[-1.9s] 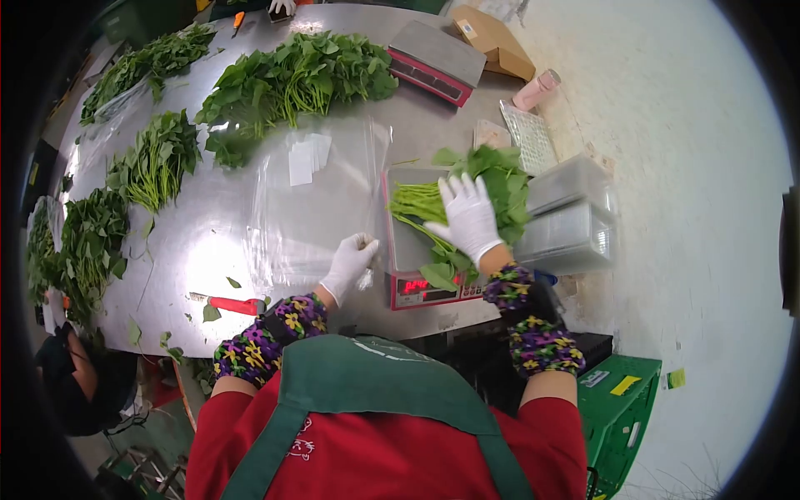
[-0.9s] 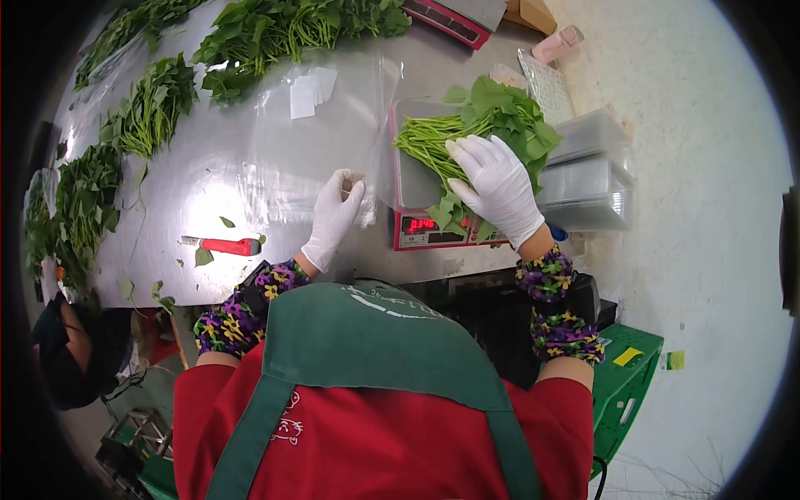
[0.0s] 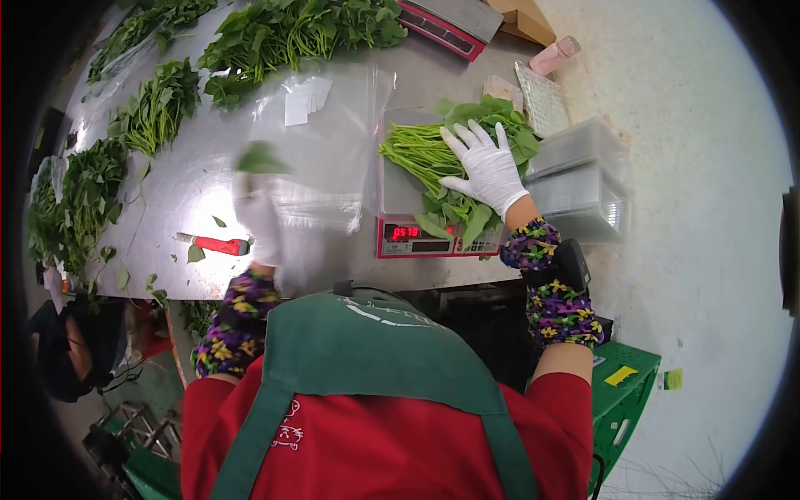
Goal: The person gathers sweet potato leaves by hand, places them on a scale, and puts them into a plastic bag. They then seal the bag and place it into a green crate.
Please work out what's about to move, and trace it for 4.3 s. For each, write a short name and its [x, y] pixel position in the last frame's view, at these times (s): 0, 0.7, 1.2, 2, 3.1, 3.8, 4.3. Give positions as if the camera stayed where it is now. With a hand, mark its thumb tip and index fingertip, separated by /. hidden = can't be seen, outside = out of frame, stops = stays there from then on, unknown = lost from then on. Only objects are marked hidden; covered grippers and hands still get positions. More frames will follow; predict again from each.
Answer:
bunch of sweet potato leaves: [460, 160] [457, 167] [451, 168] [463, 155] [464, 160] [450, 163] [444, 161]
translucent plastic wrapping sheet: [410, 187] [410, 187] [424, 193] [448, 160] [440, 164] [435, 175] [432, 170]
left hand: [256, 173]/[253, 163] [294, 234]/[288, 213] [418, 226]/[420, 217] [429, 188]/[434, 165] [443, 190]/[439, 171] [440, 173]/[436, 148] [431, 160]/[434, 142]
right hand: [446, 178]/[446, 130] [456, 186]/[452, 127] [473, 187]/[459, 141] [479, 181]/[466, 142] [471, 140]/[459, 134] [473, 181]/[456, 134] [473, 203]/[462, 131]

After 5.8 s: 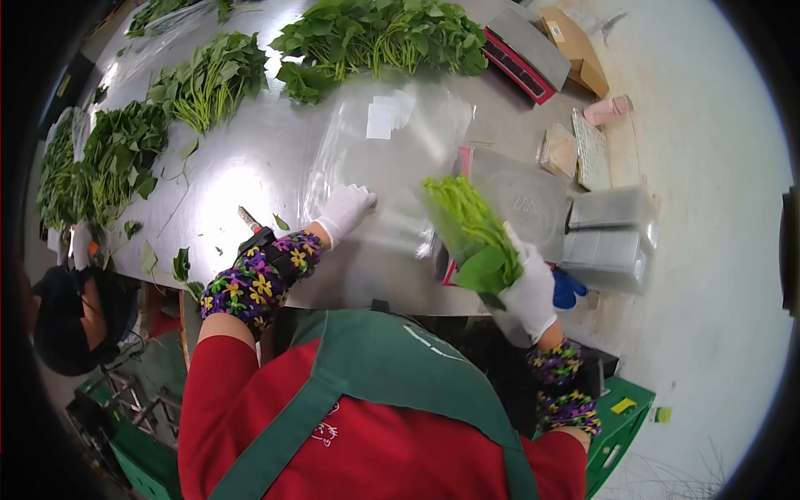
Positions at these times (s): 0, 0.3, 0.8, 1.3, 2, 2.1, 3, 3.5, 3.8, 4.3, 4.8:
bunch of sweet potato leaves: [475, 235] [427, 280] [415, 288] [415, 284] [459, 242] [475, 220] [443, 166] [419, 196] [435, 169] [451, 166] [438, 177]
clear labeled plastic bag: [385, 162] [378, 166] [384, 172] [388, 177] [455, 182] [496, 162] [426, 173] [413, 203] [422, 189] [428, 184] [424, 178]
translucent plastic wrapping sheet: [460, 237] [414, 276] [407, 282] [403, 295] [434, 274] [451, 259] [411, 184] [402, 249] [429, 234] [536, 214] [734, 184]
left hand: [369, 212]/[369, 207] [379, 219]/[376, 214] [384, 211]/[377, 208] [412, 250]/[409, 245] [450, 245]/[454, 197] [423, 167]/[418, 147] [396, 191]/[461, 209] [354, 239]/[373, 204] [388, 220]/[388, 202] [405, 142]/[404, 131] [398, 156]/[397, 144]
right hand: [489, 276]/[509, 223] [436, 322]/[456, 279] [423, 330]/[442, 293] [414, 315]/[433, 279] [442, 273]/[469, 248] [461, 251]/[479, 232] [424, 270]/[485, 169] [459, 283]/[464, 273] [504, 236]/[506, 230] [609, 173]/[615, 165] unknown

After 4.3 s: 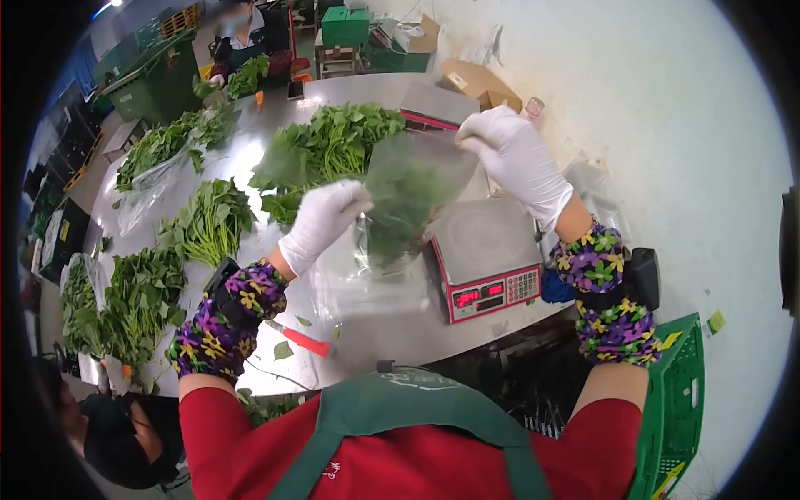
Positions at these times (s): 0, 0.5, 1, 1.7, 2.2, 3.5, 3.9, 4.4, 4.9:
bunch of sweet potato leaves: [400, 210] [402, 229] [342, 204] [441, 179] [483, 221] [473, 229] stops
clear labeled plastic bag: [394, 231] [395, 237] [344, 209] [440, 173] [481, 226] [472, 230] stops
translucent plastic wrapping sheet: [419, 181] [473, 90] [483, 241] [507, 251] stops
left hand: [363, 203]/[359, 197] [367, 223]/[364, 217] [296, 168]/[303, 172] [361, 102]/[364, 107] [454, 270]/[458, 264] [429, 274]/[439, 283] [428, 273]/[433, 278] [439, 283]/[470, 282] [426, 239]/[425, 244]
right hand: [464, 147]/[465, 141] [621, 13]/[611, 10] [517, 313]/[511, 288] [556, 108]/[548, 114] [525, 221]/[517, 203] [426, 289]/[433, 283] [502, 415]/[505, 408] [516, 293]/[507, 275] [513, 265]/[511, 270]

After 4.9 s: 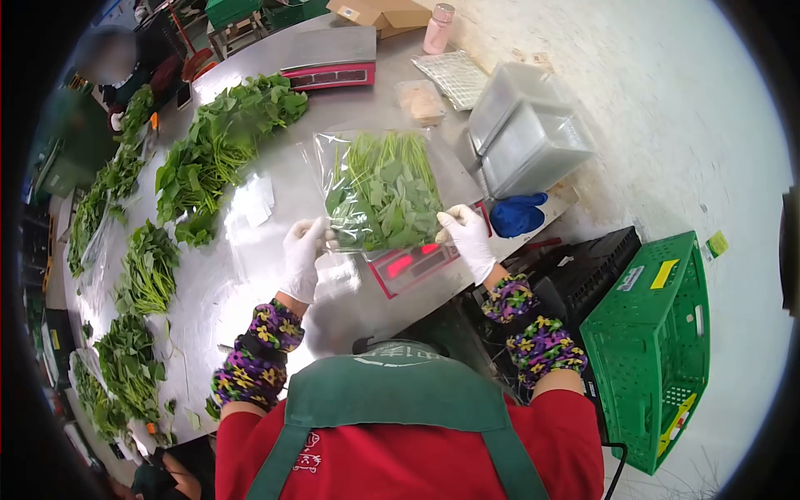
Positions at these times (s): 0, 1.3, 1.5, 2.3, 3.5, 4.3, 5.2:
bunch of sweet potato leaves: [382, 190] [434, 84] [432, 215] [716, 324] hidden hidden hidden
clear labeled plastic bag: [380, 190] [421, 89] [431, 221] [716, 328] hidden hidden hidden
left hand: [320, 220]/[324, 224] [335, 188]/[243, 104] [373, 250]/[385, 205] [645, 372]/[641, 307] [207, 359]/[209, 352] [162, 274]/[142, 304] [158, 277]/[161, 277]
right hand: [438, 216]/[438, 221] [480, 76]/[494, 31] [484, 162]/[495, 100] [731, 359]/[732, 340] [342, 332]/[333, 324] [283, 296]/[278, 287] [179, 262]/[182, 261]

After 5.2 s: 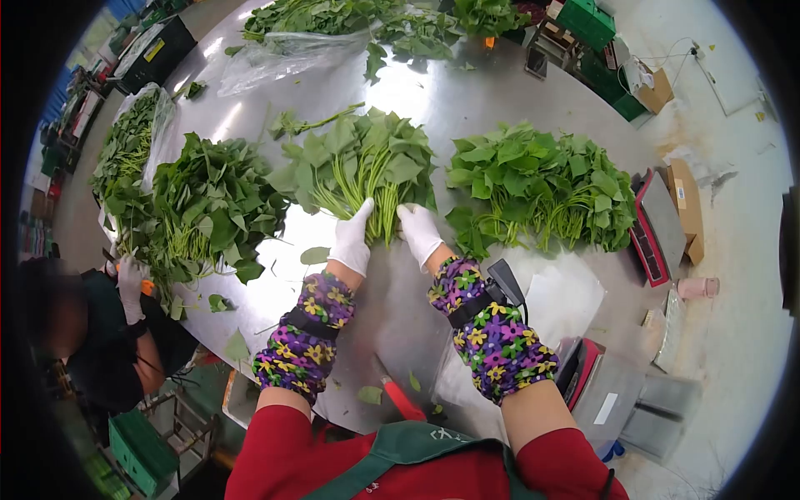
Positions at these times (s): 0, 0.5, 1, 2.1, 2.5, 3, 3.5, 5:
bunch of sweet potato leaves: [362, 172] [391, 229] [403, 266] [416, 285] [559, 405] [603, 474] hidden hidden
left hand: [370, 200]/[365, 196] [409, 272]/[413, 263] [421, 313]/[428, 304] [428, 369]/[437, 348] [498, 493]/[497, 466] [609, 495]/[580, 482] [593, 343]/[583, 315] [554, 409]/[549, 410]
right hand: [399, 206]/[397, 204] [428, 266]/[436, 265] [439, 313]/[441, 310] [445, 399]/[410, 370] [513, 453]/[509, 440] [580, 483]/[606, 473] unknown

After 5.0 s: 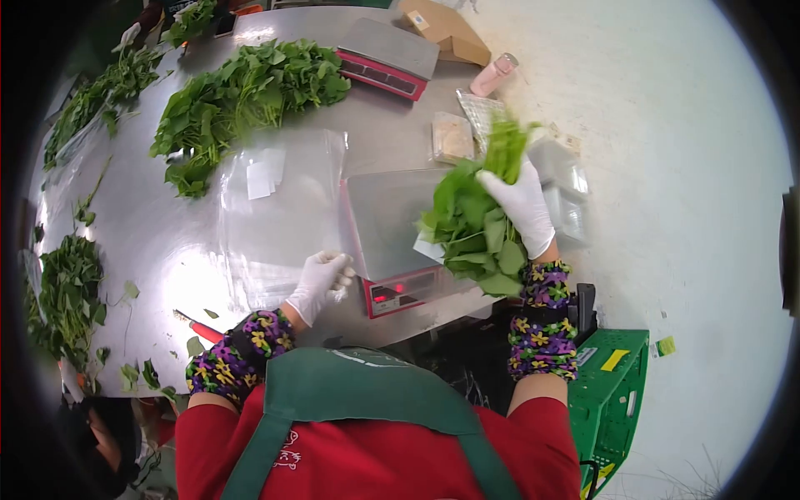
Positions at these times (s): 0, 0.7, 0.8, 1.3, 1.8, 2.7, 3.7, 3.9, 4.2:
bunch of sweet potato leaves: hidden [434, 211] [434, 211] [434, 215] [430, 213] [432, 210] [433, 214] [433, 212] [410, 215]
stack of clear plastic bags: [281, 219] [281, 219] [281, 219] [255, 233] [268, 231] [294, 222] [233, 259] stops
left hand: [345, 256]/[347, 262] [344, 235]/[340, 226] [344, 242]/[343, 230] [305, 257]/[300, 247] [197, 221]/[173, 223] [236, 230]/[221, 239] [218, 243]/[191, 238] [336, 234]/[336, 240] [331, 241]/[338, 251]

